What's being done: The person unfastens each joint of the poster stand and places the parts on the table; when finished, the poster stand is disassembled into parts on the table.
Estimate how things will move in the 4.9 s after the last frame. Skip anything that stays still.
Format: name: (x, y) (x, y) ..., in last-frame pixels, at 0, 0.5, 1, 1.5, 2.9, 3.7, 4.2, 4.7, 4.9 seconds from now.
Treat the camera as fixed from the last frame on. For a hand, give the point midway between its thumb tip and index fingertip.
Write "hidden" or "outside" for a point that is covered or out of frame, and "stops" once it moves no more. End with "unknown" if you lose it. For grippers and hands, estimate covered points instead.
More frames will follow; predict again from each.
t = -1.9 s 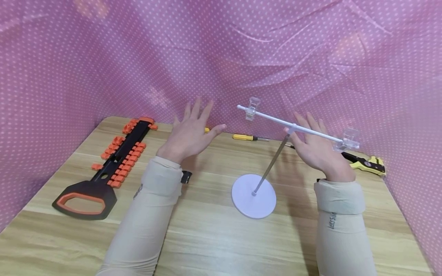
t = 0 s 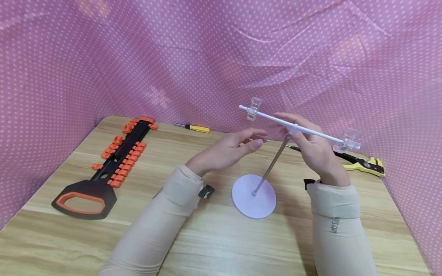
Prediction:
left hand: (262, 138) (268, 144) (270, 150) (272, 151) (273, 167) stops
right hand: (276, 121) (276, 121) (278, 121) (282, 127) (281, 134) (281, 135) stops

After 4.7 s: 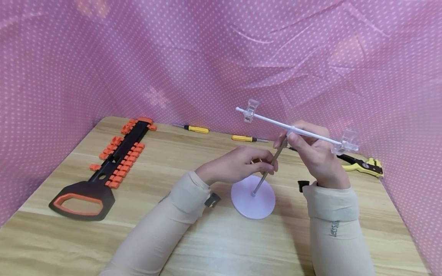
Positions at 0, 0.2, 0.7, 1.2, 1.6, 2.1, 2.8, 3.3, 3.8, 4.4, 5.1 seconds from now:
white crossbar with clear clips: (291, 129) (291, 128) (290, 128) (290, 127) (290, 126) (289, 126) (289, 125) (288, 125) (289, 125) (288, 125) (302, 118)
right hand: (280, 138) (280, 138) (280, 138) (279, 136) (279, 136) (278, 136) (278, 136) (277, 134) (277, 134) (278, 134) (291, 128)

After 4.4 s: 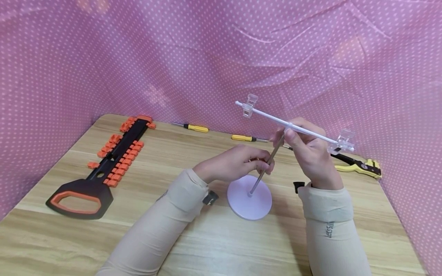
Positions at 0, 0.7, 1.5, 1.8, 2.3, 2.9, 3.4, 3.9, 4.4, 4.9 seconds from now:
white crossbar with clear clips: (289, 125) (303, 118) (310, 119) (314, 120) (320, 119) (316, 130) (322, 129) (320, 130) (313, 134) (304, 140)
right hand: (279, 134) (292, 128) (294, 127) (297, 127) (303, 126) (304, 136) (310, 134) (309, 135) (304, 138) (297, 144)

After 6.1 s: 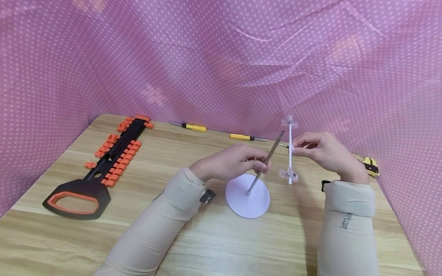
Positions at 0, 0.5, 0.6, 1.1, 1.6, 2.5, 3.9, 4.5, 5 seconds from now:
white crossbar with clear clips: (291, 150) (287, 155) (286, 156) (284, 161) (283, 165) (280, 170) (281, 173) stops
right hand: (287, 150) (284, 156) (283, 157) (282, 163) (280, 167) (278, 171) (279, 173) stops

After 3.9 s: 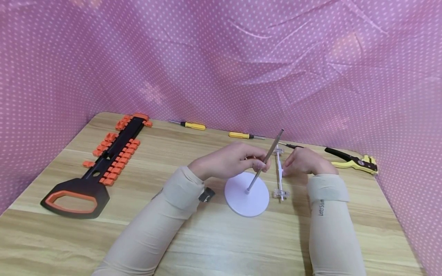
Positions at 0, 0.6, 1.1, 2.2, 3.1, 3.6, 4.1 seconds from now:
right hand: (278, 172) (281, 174) (281, 174) (277, 136) (279, 135) (270, 143) (266, 149)

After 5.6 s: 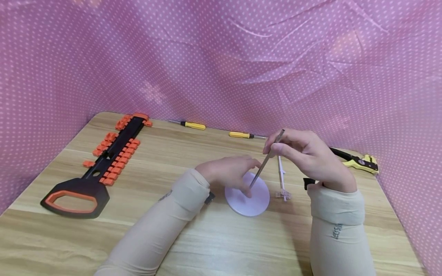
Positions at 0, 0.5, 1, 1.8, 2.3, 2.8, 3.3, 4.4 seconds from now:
left hand: (254, 179) (249, 186) (245, 191) stops

